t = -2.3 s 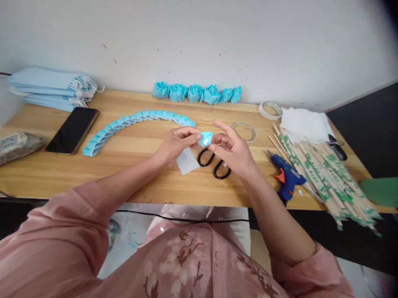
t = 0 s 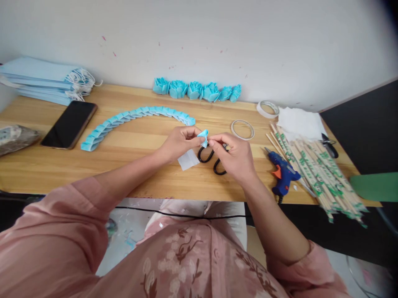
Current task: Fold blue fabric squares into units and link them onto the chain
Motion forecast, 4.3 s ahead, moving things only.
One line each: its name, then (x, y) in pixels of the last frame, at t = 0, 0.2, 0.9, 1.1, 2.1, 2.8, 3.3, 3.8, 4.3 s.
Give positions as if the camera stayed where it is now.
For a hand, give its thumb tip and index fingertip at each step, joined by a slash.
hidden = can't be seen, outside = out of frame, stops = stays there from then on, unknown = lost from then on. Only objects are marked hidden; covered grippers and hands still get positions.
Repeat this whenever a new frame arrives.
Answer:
right hand: (212, 142)/(207, 144) (215, 138)/(215, 132) (209, 135)/(209, 121) (206, 137)/(205, 122) (205, 142)/(206, 116) (213, 136)/(211, 136) (208, 137)/(207, 142) (209, 140)/(207, 143) (211, 138)/(208, 144)

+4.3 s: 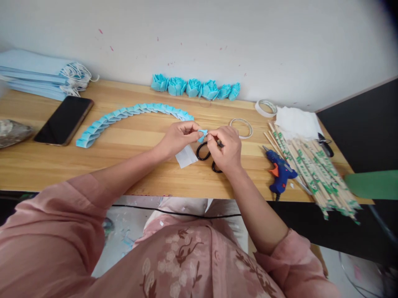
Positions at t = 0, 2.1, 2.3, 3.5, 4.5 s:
folded blue fabric unit: (203, 135) (215, 103) (215, 104) (207, 112) (207, 112)
left hand: (206, 135)/(199, 137) (195, 107)/(193, 112) (191, 114)/(192, 116) (203, 100)/(207, 100) (203, 100)/(207, 101)
right hand: (209, 136)/(206, 142) (217, 106)/(220, 111) (219, 106)/(222, 111) (212, 114)/(214, 119) (212, 114)/(216, 118)

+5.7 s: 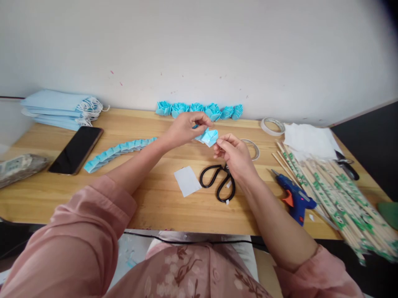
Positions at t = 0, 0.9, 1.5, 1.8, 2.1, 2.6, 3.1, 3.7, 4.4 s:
folded blue fabric unit: (210, 137) (209, 138) (213, 151) (212, 146) (210, 148) (208, 149) (207, 150) (206, 148) (213, 158)
chain of blue fabric units: (138, 144) (139, 144) (145, 145) (144, 145) (149, 146) (150, 145) (149, 144) stops
left hand: (204, 127)/(209, 128) (205, 127)/(210, 129) (213, 138)/(216, 140) (207, 137)/(196, 151) (211, 157)/(206, 160) (205, 150)/(198, 154) (200, 150)/(195, 154) (197, 148)/(196, 154) (184, 143)/(186, 144)
right hand: (216, 140)/(218, 143) (216, 136)/(212, 135) (209, 146)/(210, 130) (211, 143)/(213, 128) (209, 146)/(210, 129) (207, 148)/(208, 129) (211, 142)/(210, 130) (211, 148)/(209, 131) (229, 137)/(221, 125)

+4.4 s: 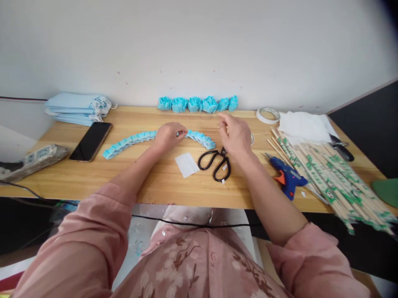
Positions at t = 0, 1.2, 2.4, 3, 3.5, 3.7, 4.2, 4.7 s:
blue and white fabric square: (187, 165) (187, 165) (188, 167) (208, 140) (202, 136) (199, 136) stops
black scissors: (217, 161) (228, 163) (224, 171) stops
left hand: (183, 132)/(186, 134) (196, 153)/(196, 156) (186, 163)/(185, 165) (207, 151)/(207, 152) (197, 141)/(193, 146) (193, 138)/(188, 143) (192, 132)/(187, 140) (193, 133)/(187, 141)
right hand: (223, 123)/(216, 114) (241, 167)/(235, 162) (192, 178)/(190, 175) (218, 147)/(217, 147) (204, 133)/(206, 135) (201, 130)/(203, 134) (206, 129)/(205, 133) (214, 121)/(206, 134)

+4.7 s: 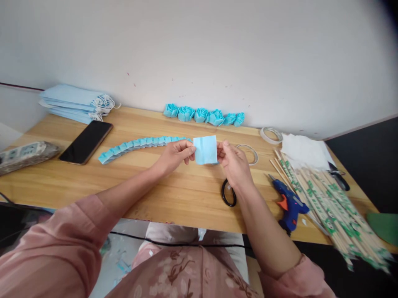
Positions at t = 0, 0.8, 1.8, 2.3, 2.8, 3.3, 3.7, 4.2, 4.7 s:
blue and white fabric square: (205, 150) (206, 152) (198, 153) (200, 157) (198, 152) (197, 146) (197, 147) stops
left hand: (201, 148)/(193, 155) (207, 172)/(212, 143) (197, 148)/(194, 155) (199, 152)/(195, 158) (194, 141)/(196, 148) (195, 145)/(198, 145) (195, 147)/(201, 147) (201, 148)/(204, 145) (198, 154)/(200, 141)
right hand: (224, 139)/(212, 149) (209, 148)/(213, 147) (222, 141)/(217, 143) (203, 156)/(201, 145) (204, 154)/(203, 140) (213, 148)/(213, 136) (208, 154)/(204, 151) (207, 153)/(207, 154) (208, 151)/(213, 133)

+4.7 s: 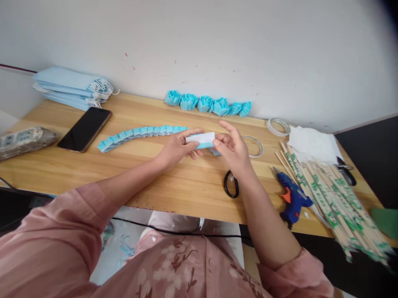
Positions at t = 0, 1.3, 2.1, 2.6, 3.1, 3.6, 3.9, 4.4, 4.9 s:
blue and white fabric square: (201, 140) (201, 136) (200, 137) (200, 138) (203, 138) (208, 139) (208, 147) (204, 149) (204, 149)
left hand: (202, 144)/(204, 131) (201, 135)/(201, 142) (207, 147)/(206, 145) (206, 148)/(204, 145) (202, 146)/(203, 138) (206, 144)/(199, 152) (207, 149)/(199, 158) (203, 143)/(197, 154) (205, 142)/(199, 152)
right hand: (212, 141)/(218, 122) (209, 147)/(201, 146) (209, 144)/(208, 145) (209, 142)/(210, 140) (205, 149)/(205, 132) (207, 145)/(207, 133) (209, 143)/(208, 141) (212, 149)/(205, 147) (213, 147)/(205, 144)

